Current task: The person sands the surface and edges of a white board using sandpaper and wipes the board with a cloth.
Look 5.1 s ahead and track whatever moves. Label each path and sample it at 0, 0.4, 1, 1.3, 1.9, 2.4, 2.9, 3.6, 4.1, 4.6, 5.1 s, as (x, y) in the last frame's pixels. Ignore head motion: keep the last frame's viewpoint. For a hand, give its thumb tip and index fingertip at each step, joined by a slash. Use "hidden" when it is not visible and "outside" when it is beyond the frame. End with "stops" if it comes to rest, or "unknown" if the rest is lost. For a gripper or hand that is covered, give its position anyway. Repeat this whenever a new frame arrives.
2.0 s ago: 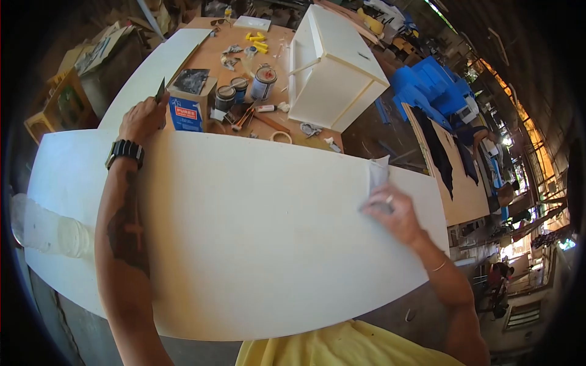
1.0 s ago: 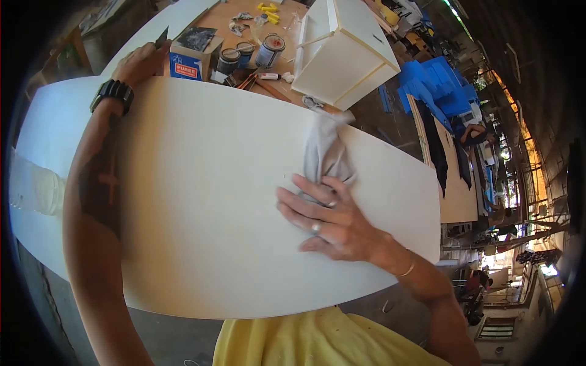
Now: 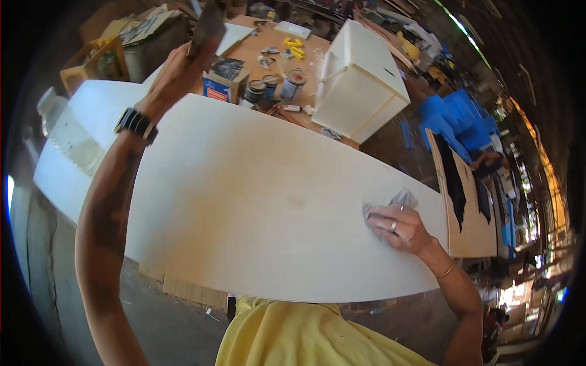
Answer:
grey cloth rag: (389, 209) (339, 188) (370, 206) (359, 189) (361, 184) (357, 176) (362, 185) (344, 178) (341, 179) (335, 172) (327, 171)
dark flat sanding/scraper sheet: (208, 29) (112, 292) (136, 286) (135, 285) (132, 283) (136, 291) (159, 286) (148, 252) (149, 257) (144, 262) (144, 259)
left hand: (210, 42)/(201, 56) (130, 316)/(136, 242) (142, 302)/(163, 261) (141, 303)/(164, 262) (140, 298)/(158, 256) (144, 310)/(144, 261) (170, 311)/(134, 274) (163, 269)/(150, 218) (162, 271)/(149, 220) (160, 280)/(143, 224) (161, 275)/(149, 222)
right hand: (379, 234)/(375, 217) (306, 237)/(285, 207) (326, 219)/(312, 207) (317, 212)/(303, 205) (337, 233)/(335, 216) (324, 250)/(326, 222) (363, 232)/(353, 222) (326, 218)/(318, 211) (306, 210)/(301, 206) (314, 205)/(304, 201) (310, 203)/(299, 200)

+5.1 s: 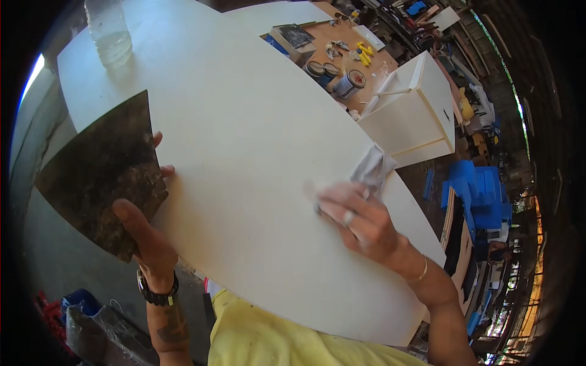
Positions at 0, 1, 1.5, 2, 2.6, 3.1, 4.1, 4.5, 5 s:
grey cloth rag: (368, 176) (413, 202) (416, 204) (416, 203) (417, 203) (421, 204) (408, 207) stops
dark flat sanding/scraper sheet: (105, 176) (296, 233) (308, 220) (309, 226) (311, 236) (335, 221) (352, 244) (348, 232) (344, 242)
left hand: (112, 204)/(135, 137) (268, 262)/(320, 221) (286, 240)/(332, 209) (286, 242)/(330, 211) (290, 262)/(336, 224) (313, 233)/(352, 192) (290, 320)/(274, 263) (284, 314)/(276, 266) (283, 314)/(276, 268)
right hand: (331, 204)/(321, 194) (392, 214)/(395, 211) (394, 215)/(397, 212) (394, 215)/(396, 212) (395, 215)/(397, 212) (393, 226)/(405, 209) (362, 249)/(329, 214) (361, 239)/(321, 204) (356, 245)/(323, 203)

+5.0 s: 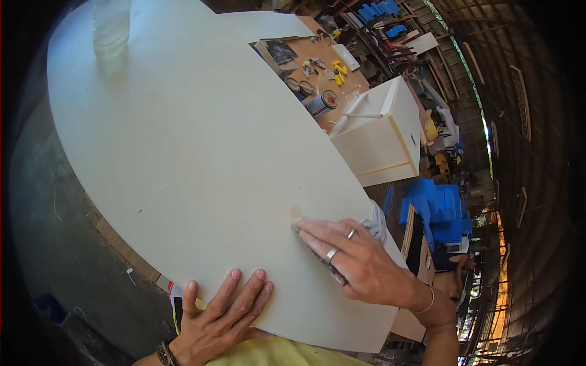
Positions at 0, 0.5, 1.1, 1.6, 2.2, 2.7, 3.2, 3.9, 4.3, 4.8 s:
grey cloth rag: (375, 223) (375, 223) (375, 223) (289, 208) (200, 119) (184, 129) (185, 132) (186, 133) (191, 130) (191, 137)
dark flat sanding/scraper sheet: (326, 260) (343, 281) (380, 301) (382, 295) (382, 297) (337, 264) (317, 262) (319, 270) (321, 265) (326, 266)
left hand: (267, 328)/(261, 285) (274, 329)/(274, 281) (376, 272)/(393, 243) (278, 241)/(288, 232) (207, 166)/(208, 138) (174, 182)/(179, 137) (178, 205)/(176, 152) (187, 209)/(175, 160) (186, 202)/(187, 145) (173, 199)/(177, 159)
right hand: (335, 262)/(309, 226) (348, 295)/(324, 267) (375, 313)/(371, 294) (377, 307)/(373, 294) (376, 309)/(371, 294) (332, 280)/(319, 252) (313, 266)/(304, 226) (313, 277)/(310, 236) (322, 274)/(312, 233) (333, 276)/(316, 235)

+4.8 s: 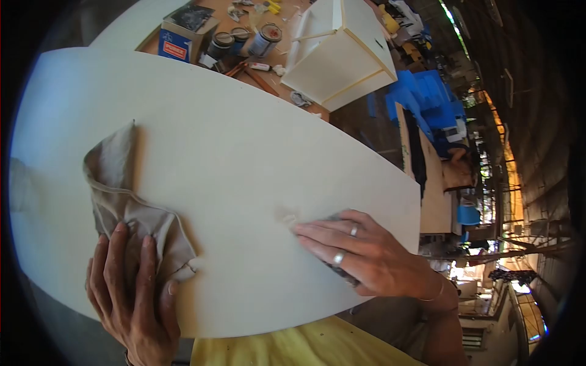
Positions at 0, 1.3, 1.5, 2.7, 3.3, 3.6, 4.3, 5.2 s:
grey cloth rag: (136, 206) (246, 190) (149, 205) (147, 208) (149, 212) (148, 212) (151, 217) (147, 218)
dark flat sanding/scraper sheet: (333, 253) (385, 205) (382, 208) (328, 242) (329, 238) (337, 242) (320, 202) (315, 200)
left hand: (163, 283)/(139, 244) (277, 207)/(269, 193) (191, 210)/(175, 213) (173, 224)/(156, 232) (177, 227)/(159, 235) (179, 229)/(160, 239) (177, 232)/(156, 244) (179, 234)/(158, 246)
right hand: (343, 257)/(311, 228) (385, 219)/(378, 205) (380, 224)/(369, 212) (335, 239)/(306, 222) (341, 234)/(299, 225) (349, 235)/(303, 230) (351, 215)/(303, 226) (348, 212)/(304, 226)

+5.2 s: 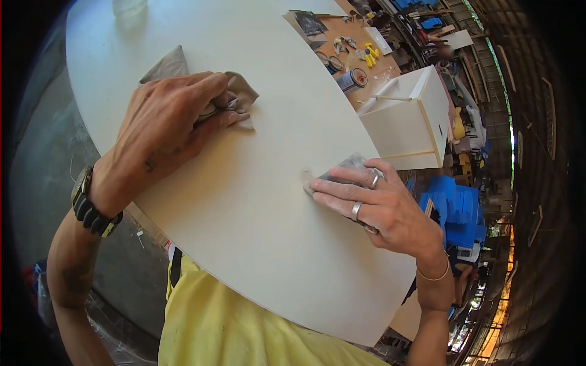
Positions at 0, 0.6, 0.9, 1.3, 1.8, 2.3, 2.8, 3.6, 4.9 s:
grey cloth rag: (212, 91) (217, 90) (219, 90) (222, 91) stops
dark flat sanding/scraper sheet: (343, 183) (362, 161) (347, 159) (342, 169) (343, 168) (341, 174) (339, 173) (332, 174) (332, 159)
right hand: (363, 216)/(324, 197) (365, 177)/(351, 142) (348, 151)/(341, 122) (319, 169)/(335, 142) (320, 173)/(330, 147) (322, 173)/(330, 150) (319, 175)/(328, 148) (314, 174)/(324, 148) (318, 170)/(328, 145)

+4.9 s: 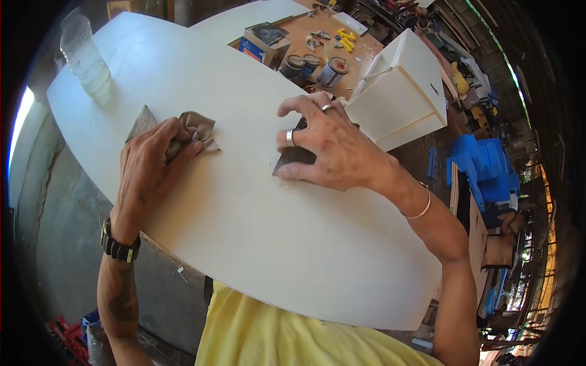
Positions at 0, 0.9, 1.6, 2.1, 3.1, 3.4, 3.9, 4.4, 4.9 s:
grey cloth rag: (181, 131) (180, 131) (182, 130) (171, 136) (173, 129) (174, 108) (173, 114) (172, 127) (172, 119)
dark flat sanding/scraper sheet: (298, 156) (285, 148) (284, 144) (338, 179) (322, 172) (310, 189) (291, 213) (299, 216) (304, 212)
left hand: (196, 144)/(179, 143) (193, 144)/(179, 142) (195, 145)/(180, 142) (193, 154)/(192, 138) (192, 163)/(197, 122) (163, 157)/(176, 123) (150, 188)/(165, 133) (148, 212)/(164, 165) (143, 201)/(163, 156)
right hand: (286, 170)/(289, 144) (280, 167)/(278, 143) (281, 170)/(271, 148) (326, 192)/(335, 174) (298, 179)/(322, 160) (299, 186)/(335, 171) (284, 189)/(308, 188) (296, 193)/(319, 196) (299, 188)/(321, 191)

